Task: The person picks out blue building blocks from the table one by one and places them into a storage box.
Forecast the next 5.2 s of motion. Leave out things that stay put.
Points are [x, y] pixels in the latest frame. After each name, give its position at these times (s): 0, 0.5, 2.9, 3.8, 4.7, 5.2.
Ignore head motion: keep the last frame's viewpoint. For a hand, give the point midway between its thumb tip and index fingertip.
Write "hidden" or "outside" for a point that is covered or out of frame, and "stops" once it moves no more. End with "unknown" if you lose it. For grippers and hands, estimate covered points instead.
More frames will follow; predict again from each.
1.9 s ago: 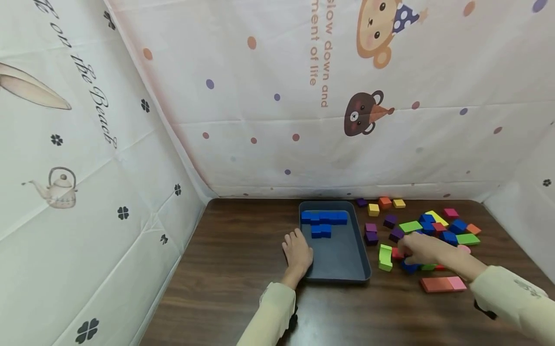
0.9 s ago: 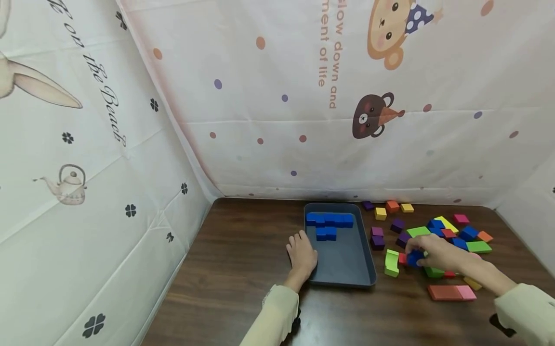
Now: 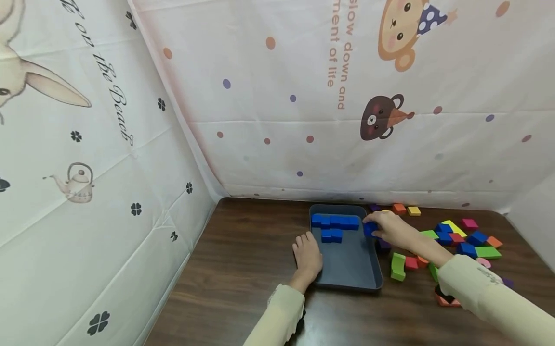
blue cube block: [370, 229] [354, 230] [348, 234] stops
blue cube block: [436, 246] [436, 246] hidden [402, 225] [359, 229] [358, 229]
right hand: [371, 230] [356, 230] unknown

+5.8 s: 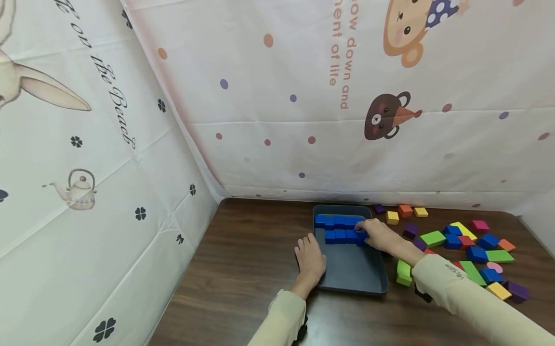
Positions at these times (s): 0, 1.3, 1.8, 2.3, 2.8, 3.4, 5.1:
blue cube block: [453, 241] [453, 241] [452, 237] [451, 233] [409, 219] [352, 240] [342, 251]

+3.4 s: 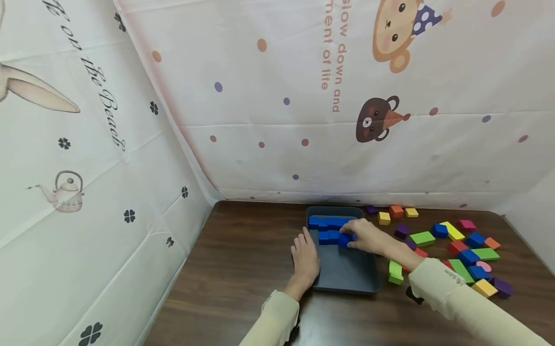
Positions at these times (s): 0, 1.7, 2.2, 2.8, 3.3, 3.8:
blue cube block: [345, 240] [335, 253] stops
blue cube block: [440, 231] [440, 231] [433, 230] [427, 229] [384, 224] [352, 240]

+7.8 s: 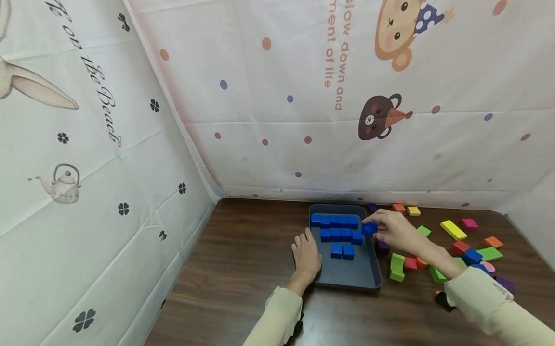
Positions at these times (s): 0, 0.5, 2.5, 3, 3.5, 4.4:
blue cube block: [369, 229] [361, 248] [358, 252] stops
blue cube block: [472, 257] [472, 257] [473, 249] [413, 227] [357, 249] [348, 267]
right hand: [373, 232] [362, 249] [478, 249] [416, 231] [358, 251] [352, 269]

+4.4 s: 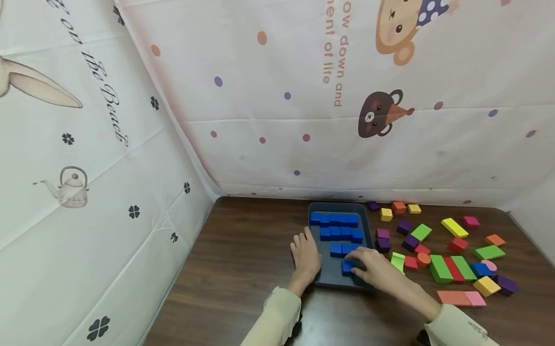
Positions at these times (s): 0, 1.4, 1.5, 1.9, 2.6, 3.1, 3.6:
blue cube block: [482, 270] [482, 270] [482, 269] [476, 260] [393, 249] [365, 259] [361, 270]
right hand: [353, 270] [480, 274] [483, 274] [476, 260] [393, 251] [365, 262] [361, 273]

